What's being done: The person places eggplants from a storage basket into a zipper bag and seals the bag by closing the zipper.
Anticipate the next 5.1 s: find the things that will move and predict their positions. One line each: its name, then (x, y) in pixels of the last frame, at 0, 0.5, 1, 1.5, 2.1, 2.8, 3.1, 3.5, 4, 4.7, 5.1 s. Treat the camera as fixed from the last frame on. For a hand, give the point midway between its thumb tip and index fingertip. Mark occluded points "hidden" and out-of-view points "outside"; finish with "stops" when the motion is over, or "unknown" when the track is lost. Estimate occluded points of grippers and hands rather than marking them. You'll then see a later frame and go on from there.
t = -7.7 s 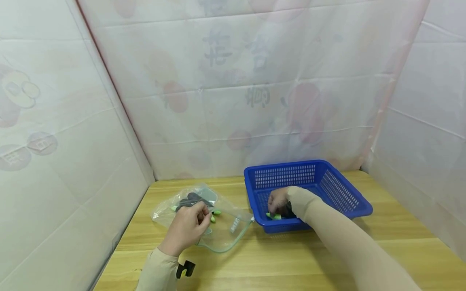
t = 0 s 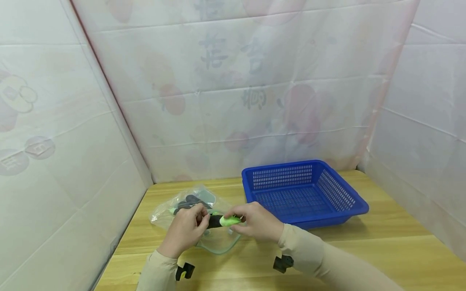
dark eggplant with green stem: (218, 221) (211, 221) (207, 225) hidden hidden hidden (195, 227) (189, 225) (182, 221) (179, 218) (184, 220)
clear plastic zipper bag: (200, 217) (200, 216) (199, 215) (199, 216) (199, 216) (199, 216) (198, 217) (193, 217) (190, 216) stops
left hand: (214, 220) (214, 219) (213, 219) (214, 219) (213, 218) (210, 218) (204, 217) (195, 214) (184, 212) (177, 213) (186, 213)
right hand: (233, 225) (223, 228) (214, 232) (212, 232) (207, 238) (207, 242) (213, 243) (226, 237) (228, 232) (229, 228) (228, 228)

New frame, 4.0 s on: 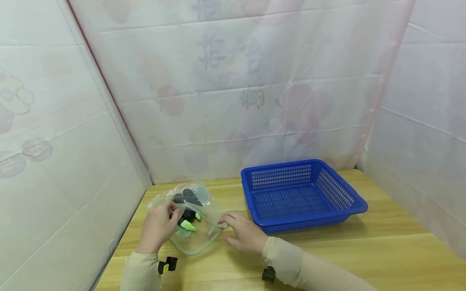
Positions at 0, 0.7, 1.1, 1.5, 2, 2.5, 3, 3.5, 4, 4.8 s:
dark eggplant with green stem: (182, 221) (179, 218) (184, 221) (174, 210) (175, 212) (175, 213) (175, 213) (175, 212) stops
clear plastic zipper bag: (189, 217) (185, 215) (186, 216) (182, 215) (181, 217) (181, 218) (180, 218) (182, 216) (186, 213) (188, 208)
left hand: (183, 212) (176, 213) (186, 213) (219, 223) (226, 233) (223, 231) (221, 232) (215, 231) (208, 229) (195, 231)
right hand: (227, 232) (228, 228) (228, 228) (228, 229) (228, 230) (225, 228) (227, 226) (232, 220) (236, 216) (240, 215)

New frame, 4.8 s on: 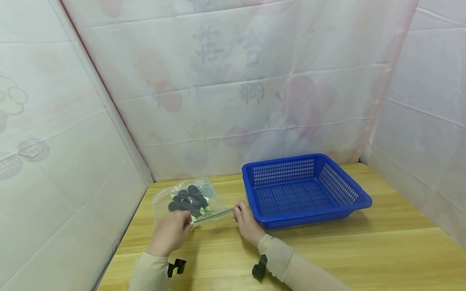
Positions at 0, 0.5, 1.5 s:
left hand: (197, 228) (186, 228) (169, 229)

